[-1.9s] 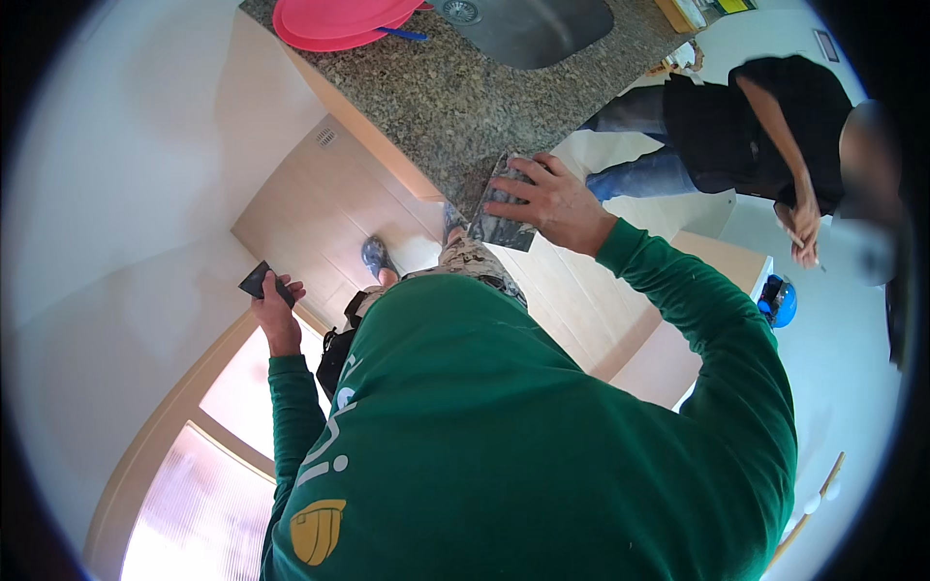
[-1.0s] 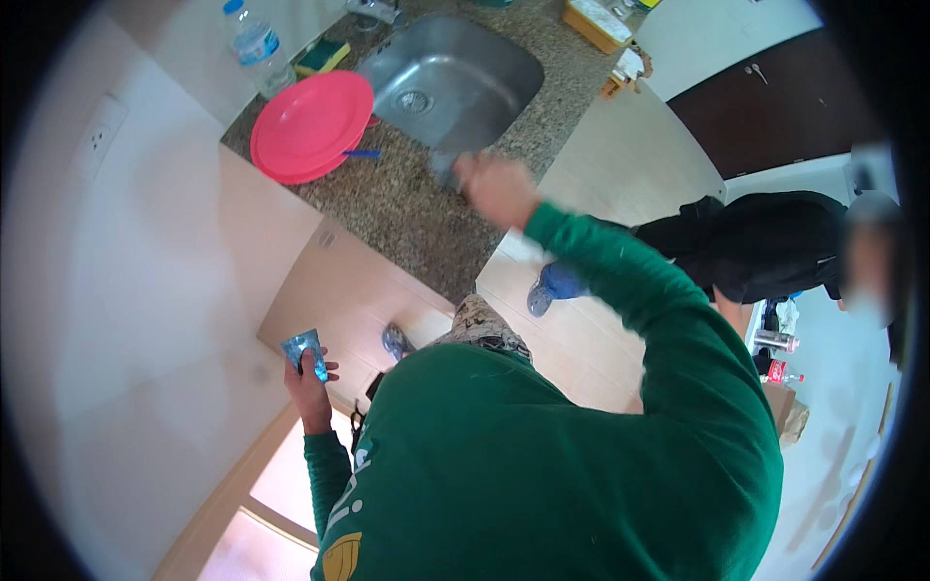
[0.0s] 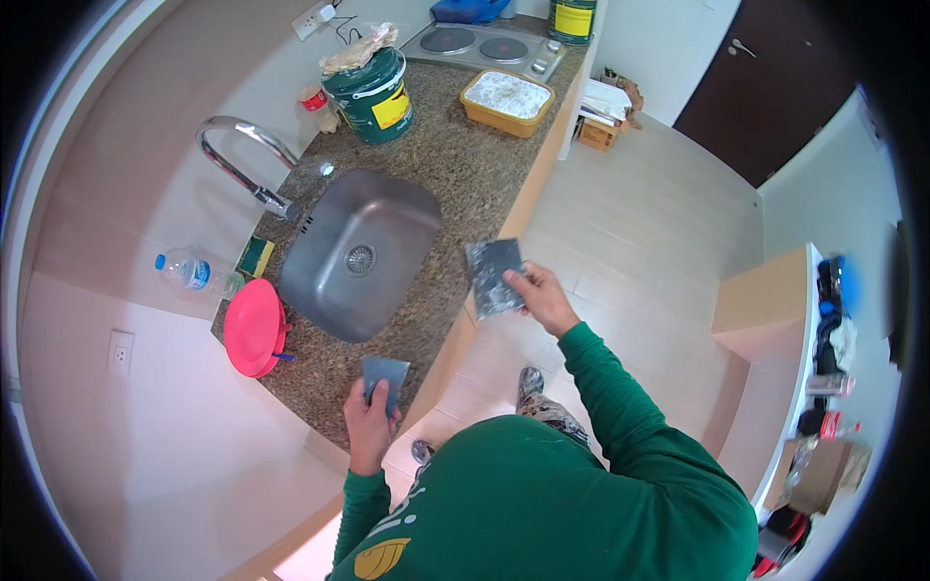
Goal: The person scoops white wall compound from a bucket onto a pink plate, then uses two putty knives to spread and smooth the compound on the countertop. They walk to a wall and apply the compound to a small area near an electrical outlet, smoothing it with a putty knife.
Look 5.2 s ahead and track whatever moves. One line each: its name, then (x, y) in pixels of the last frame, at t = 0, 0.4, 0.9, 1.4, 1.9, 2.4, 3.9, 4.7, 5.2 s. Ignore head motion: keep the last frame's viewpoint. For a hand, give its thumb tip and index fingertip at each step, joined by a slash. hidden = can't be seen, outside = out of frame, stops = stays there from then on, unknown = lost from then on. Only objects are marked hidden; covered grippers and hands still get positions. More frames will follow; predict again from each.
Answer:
large metal putty knife: (494, 276) (486, 164) (494, 167) (494, 167) (494, 167) (494, 167) (463, 125) (370, 388) (374, 373)
small blue putty knife: (384, 383) (465, 244) (468, 222) stops
green bucket with yellow label and white handle: (372, 99) (372, 99) (372, 99) (372, 99) (372, 99) (372, 99) (350, 400) (354, 422) (354, 410)
round green bucket lid: (363, 71) (363, 71) (363, 71) (359, 67) (356, 76) (344, 42) (439, 78) stops
crumpled off-white rag: (357, 51) (357, 51) (349, 61) (435, 82) (435, 96) stops
left hand: (382, 382)/(385, 385) (464, 250)/(451, 246) (418, 134)/(405, 127) (387, 83)/(378, 77) (331, 84)/(326, 94) (311, 63)/(314, 86) (349, 460)/(337, 460) (371, 427)/(336, 437) (365, 431)/(329, 439)
right hand: (505, 272)/(502, 279) (494, 171)/(493, 157) (378, 47)/(369, 37) (453, 60)/(445, 55) (408, 49)/(403, 52) (371, 27)/(372, 38) (482, 124)/(468, 124) (378, 370)/(372, 366) (385, 352)/(374, 354)

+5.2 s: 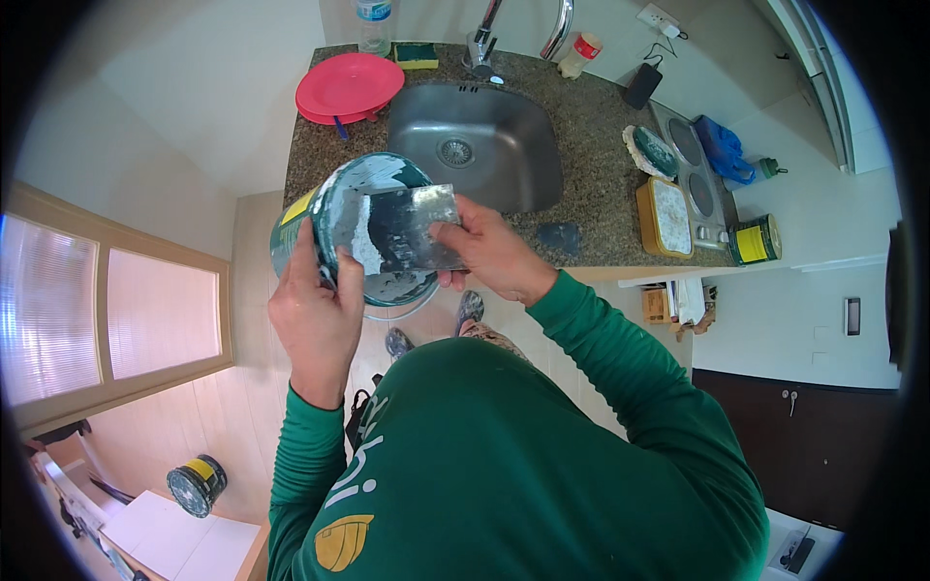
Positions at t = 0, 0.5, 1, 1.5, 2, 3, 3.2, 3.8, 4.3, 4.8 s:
large metal putty knife: (407, 228) (387, 192) (386, 160) (371, 180) (366, 189) (514, 201) (594, 228) (600, 243) stops
green bucket with yellow label and white handle: (360, 229) (305, 237) (254, 333) (265, 368) (268, 362) (298, 310) (449, 223) (631, 135) (632, 127) (632, 127)
round green bucket lid: (654, 151) (654, 151) (654, 151) (654, 151) (654, 151) (654, 151) (654, 151) (654, 151) (654, 142) (712, 171)
left hand: (344, 252)/(310, 221) (253, 268)/(245, 256) (214, 370)/(209, 357) (233, 403)/(228, 393) (237, 394)/(230, 384) (220, 345)/(226, 321) (344, 217)/(344, 200) (603, 101)/(596, 104) (560, 98)/(534, 93) (465, 72)/(452, 59)
right hand: (432, 228)/(419, 217) (427, 185)/(413, 186) (421, 155)/(417, 154) (390, 184)/(389, 180) (387, 204)/(388, 185) (547, 209)/(539, 206) (609, 245)/(606, 241) (650, 242)/(665, 230) (663, 165)/(664, 150) (742, 194)/(730, 191)

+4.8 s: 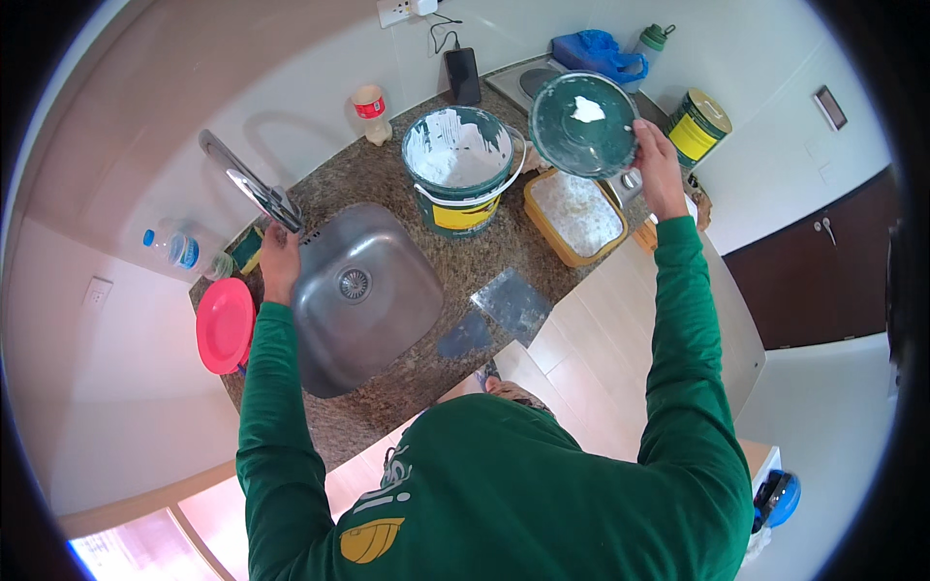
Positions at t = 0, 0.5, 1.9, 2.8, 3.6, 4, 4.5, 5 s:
round green bucket lid: (584, 125) (429, 309) (459, 141) (455, 149) stops
pink plastic plate: (224, 325) (224, 325) (232, 317) (240, 323) (350, 295) stops
left hand: (294, 229)/(280, 221) (292, 218)/(287, 214) (228, 347)/(213, 357) (217, 367)/(219, 361) (321, 330)/(323, 320) (323, 330)/(325, 319) (322, 329)/(325, 319) (313, 329)/(318, 319)
right hand: (636, 124)/(621, 127) (476, 271)/(465, 276) (470, 179)/(457, 149) (426, 187)/(411, 158) (282, 211)/(294, 207) (284, 213)/(296, 205) (282, 216)/(298, 209) (317, 205)/(318, 190)

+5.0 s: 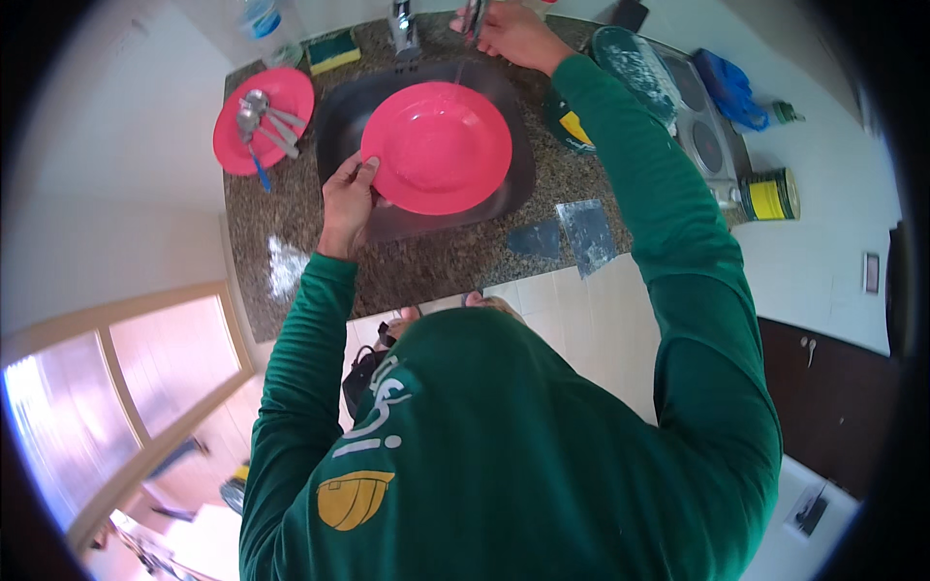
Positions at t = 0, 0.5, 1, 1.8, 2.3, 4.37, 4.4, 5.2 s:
large metal putty knife: (587, 237) (587, 237) (583, 232) (362, 222) (298, 228) (336, 283) (336, 283) (324, 295)
pink plastic plate: (436, 148) (430, 157) (327, 186) (203, 234) (198, 275) (225, 265) stops
left hand: (375, 158)/(381, 151) (365, 168)/(370, 159) (249, 204)/(259, 188) (152, 264)/(160, 247) (153, 307)/(158, 291) (174, 277)/(185, 265) stops
right hand: (454, 38)/(453, 27) (403, 35)/(398, 34) (584, 224)/(619, 210) (384, 223)/(391, 211) (311, 216)/(313, 191) (357, 289)/(367, 287) (357, 289)/(367, 287) (344, 307)/(345, 293)

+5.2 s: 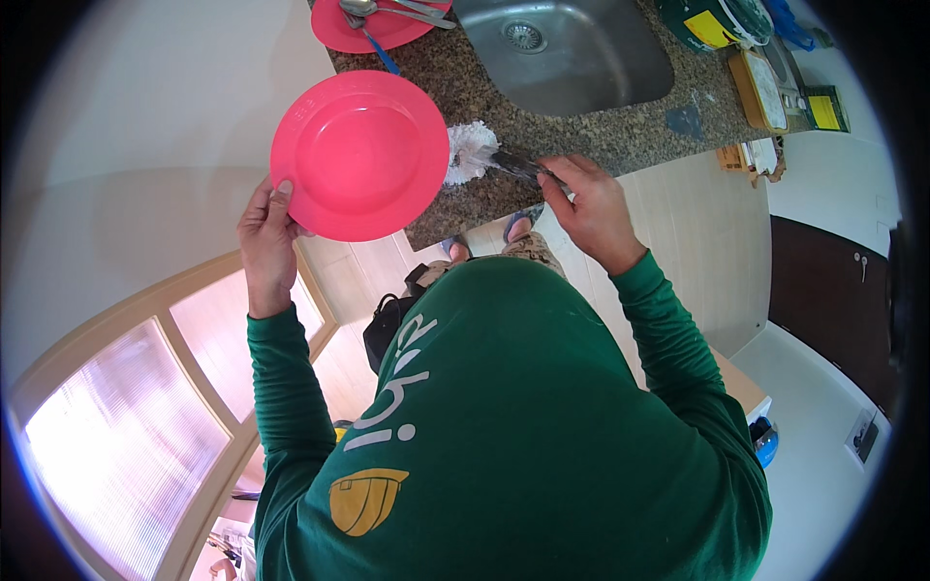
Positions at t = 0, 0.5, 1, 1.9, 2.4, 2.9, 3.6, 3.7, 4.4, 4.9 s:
large metal putty knife: (523, 167) (532, 180) (534, 177) (517, 148) (531, 104) (541, 73) (523, 59) (529, 69) (521, 121) (502, 124)
pink plastic plate: (359, 155) (360, 154) (359, 155) (358, 154) (356, 161) (385, 177) (391, 196) (393, 197) (371, 209) (375, 201)
left hand: (282, 183)/(294, 169) (284, 185)/(294, 171) (281, 186)/(293, 173) (282, 185)/(293, 171) (287, 209)/(296, 193) (338, 226)/(338, 208) (352, 251)/(348, 232) (352, 251)/(346, 232) (322, 272)/(323, 257) (318, 259)/(324, 244)
right hand: (547, 181)/(544, 165) (554, 178)/(554, 179) (557, 172)/(560, 170) (546, 159)/(538, 143) (551, 150)/(535, 140) (583, 79)/(548, 62) (551, 54)/(524, 37) (558, 72)/(521, 44) (540, 112)/(528, 93) (523, 126)/(508, 106)

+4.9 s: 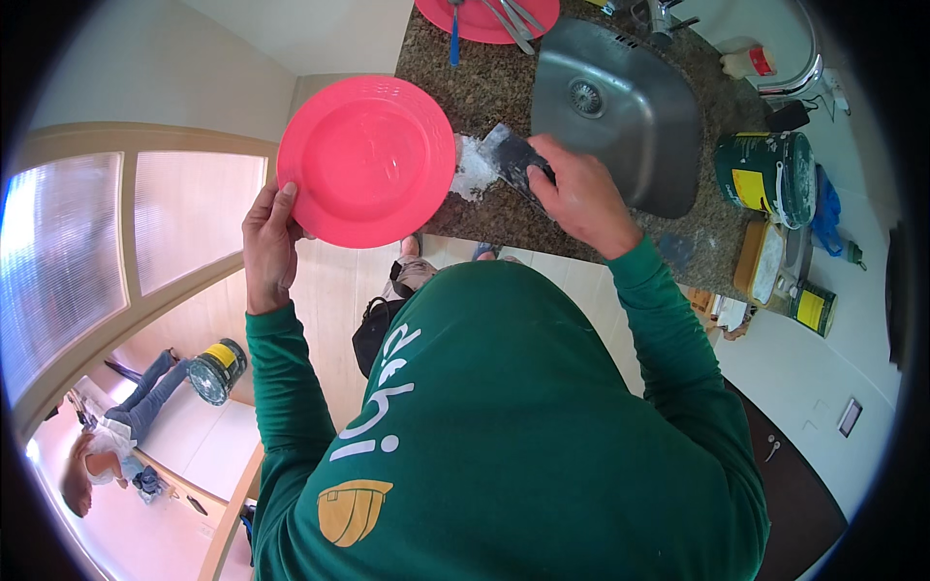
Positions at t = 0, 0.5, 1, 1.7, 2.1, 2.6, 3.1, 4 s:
large metal putty knife: (516, 160) (484, 160) (484, 161) (518, 161) (544, 163) (551, 169) (556, 174) (563, 173)
right hand: (533, 172)/(532, 148) (520, 172)/(506, 152) (518, 173)/(503, 157) (544, 177)/(531, 155) (567, 175)/(563, 153) (571, 180)/(571, 159) (578, 183)/(578, 162) (581, 177)/(580, 161)

